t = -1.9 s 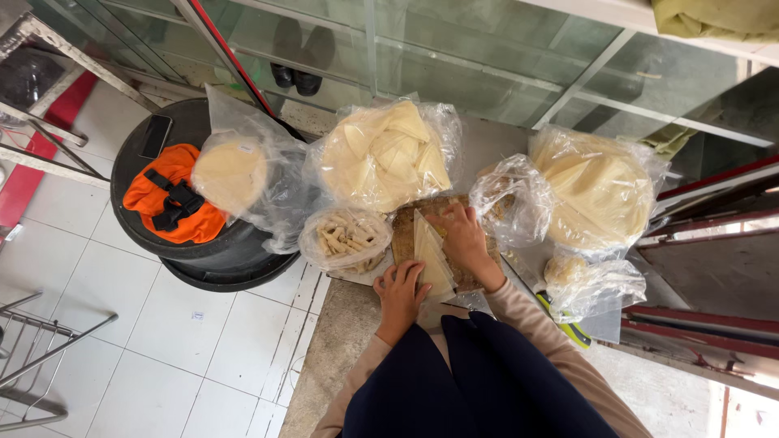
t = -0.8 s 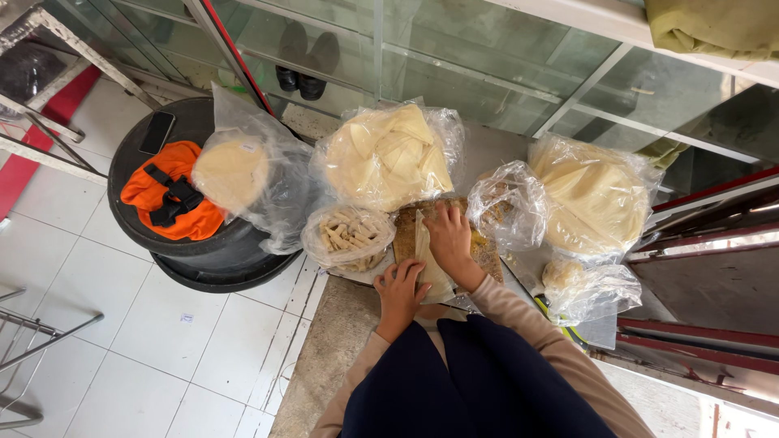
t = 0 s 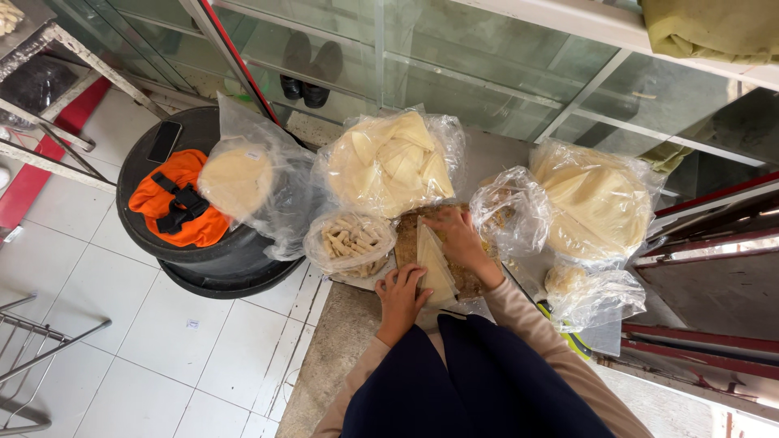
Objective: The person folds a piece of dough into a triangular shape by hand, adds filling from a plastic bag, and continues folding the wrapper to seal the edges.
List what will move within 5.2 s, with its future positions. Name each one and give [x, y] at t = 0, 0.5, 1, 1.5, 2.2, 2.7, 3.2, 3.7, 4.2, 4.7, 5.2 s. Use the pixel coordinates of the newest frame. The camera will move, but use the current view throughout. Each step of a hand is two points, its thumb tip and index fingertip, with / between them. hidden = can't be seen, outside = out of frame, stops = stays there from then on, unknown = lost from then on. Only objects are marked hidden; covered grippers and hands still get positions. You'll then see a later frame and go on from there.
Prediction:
left hand: [432, 291]/[423, 270] [432, 290]/[423, 269] [431, 289]/[423, 269] [433, 291]/[424, 269] [432, 291]/[423, 270] [430, 291]/[421, 271] [430, 291]/[424, 268] [430, 291]/[422, 273] [421, 244]/[428, 230] [424, 240]/[428, 221] [428, 276]/[423, 266]
right hand: [450, 238]/[422, 218] [446, 232]/[421, 216] [447, 239]/[420, 217] [450, 239]/[426, 217] [456, 252]/[431, 240] [452, 269]/[435, 259] [460, 268]/[435, 241] [460, 252]/[442, 228] [458, 274]/[441, 255] [458, 279]/[433, 264] [456, 275]/[434, 262]

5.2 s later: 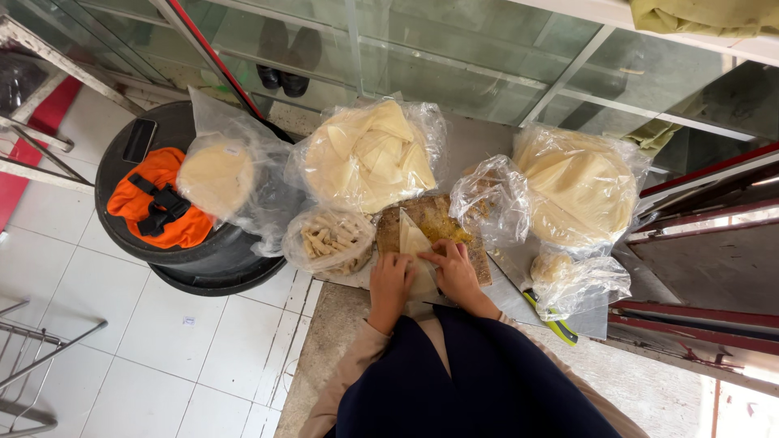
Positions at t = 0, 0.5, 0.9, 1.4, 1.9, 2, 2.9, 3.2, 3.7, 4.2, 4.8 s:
clear plastic bag of brown filling: [491, 201] [491, 201] [491, 201] [491, 201] [488, 196] [489, 196] [512, 198] [510, 186] [494, 170] [504, 157] [488, 168]
left hand: [415, 270]/[409, 260] [417, 279]/[411, 269] [416, 277]/[410, 274] [414, 279]/[409, 276] [415, 274]/[414, 269] [417, 275]/[415, 268] [487, 167]/[492, 163] [488, 129]/[492, 127] [477, 118]/[481, 110] [498, 156]/[497, 125] [450, 199]/[447, 180]
right hand: [443, 268]/[420, 255] [439, 272]/[413, 256] [449, 263]/[434, 258] [485, 233]/[478, 223] [479, 187]/[476, 177] [479, 193]/[477, 179] [503, 192]/[497, 177] [489, 184]/[492, 167] [464, 180]/[469, 166] [483, 168]/[481, 158] [474, 177]/[469, 165]

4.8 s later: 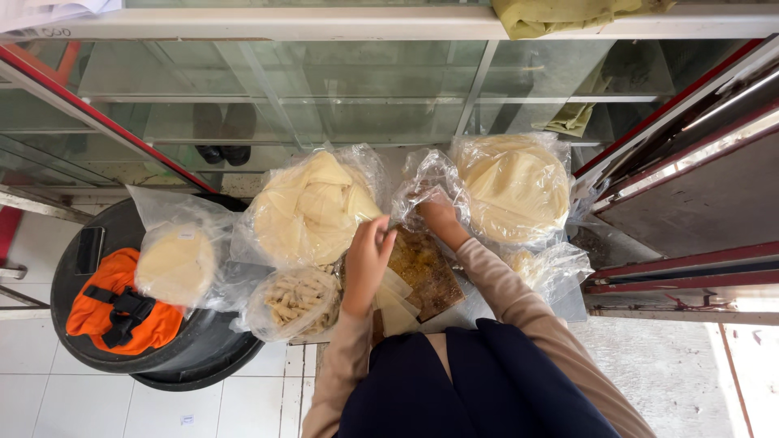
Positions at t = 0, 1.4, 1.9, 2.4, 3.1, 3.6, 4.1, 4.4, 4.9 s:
clear plastic bag of brown filling: [430, 191] [419, 202] [419, 202] [419, 202] [424, 196] [419, 195] [420, 204] stops
left hand: [395, 233]/[387, 218] [389, 341]/[375, 340] [385, 348]/[376, 341] [376, 344]/[370, 330] [385, 342]/[374, 333] stops
right hand: [421, 202]/[414, 193] [397, 318]/[387, 313] [404, 317]/[395, 313] [399, 314]/[392, 311] [428, 214]/[426, 215] [417, 209]/[408, 204] [393, 310]/[393, 306] [392, 318]/[388, 314] [396, 317]/[393, 314]

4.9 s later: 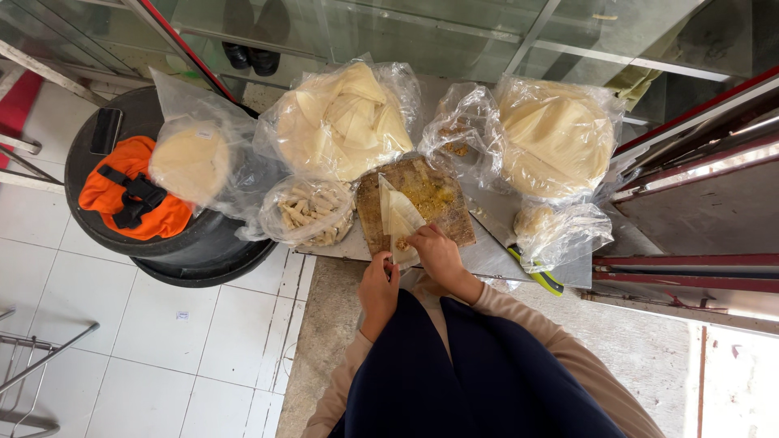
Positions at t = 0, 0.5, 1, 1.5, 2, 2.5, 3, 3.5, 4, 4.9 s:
left hand: [398, 266]/[389, 255] [398, 266]/[392, 254] [400, 265]/[393, 254] [404, 263]/[400, 253] [410, 264]/[407, 253] [407, 271]/[408, 256] [411, 271]/[405, 254] [403, 268]/[400, 255] [402, 268]/[398, 255] [401, 270]/[391, 258]
right hand: [413, 243]/[409, 240] [423, 265]/[430, 271] [425, 261]/[425, 261] [421, 259]/[427, 254] [417, 260]/[419, 254] [423, 268]/[414, 253] [427, 251]/[413, 235] [413, 258]/[403, 246] [413, 261]/[402, 248] [409, 260]/[389, 239]

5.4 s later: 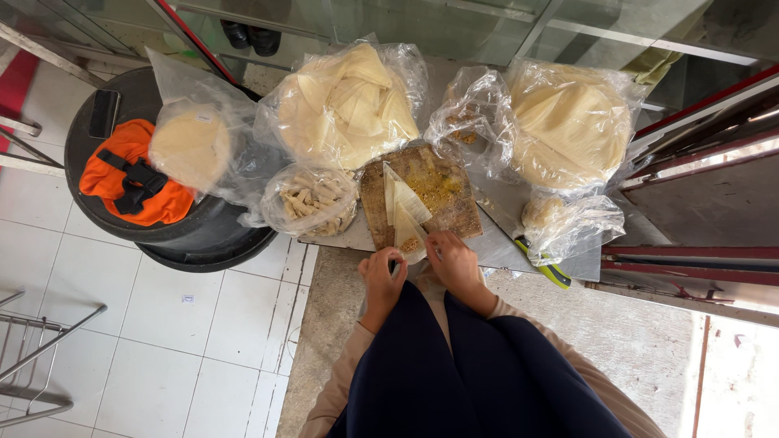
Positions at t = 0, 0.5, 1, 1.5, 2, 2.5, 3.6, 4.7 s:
left hand: [406, 262]/[397, 249] [407, 263]/[401, 253] [412, 267]/[407, 252] [409, 264]/[410, 254] [409, 264]/[410, 257] [409, 263]/[408, 257] [409, 262]/[407, 257] [404, 243]/[402, 239]
right hand: [429, 244]/[431, 239] [426, 259]/[428, 255] [418, 253]/[423, 248] [420, 260]/[418, 249] [418, 267]/[416, 249] [418, 263]/[415, 247] [421, 253]/[423, 244] [415, 235]/[413, 224]

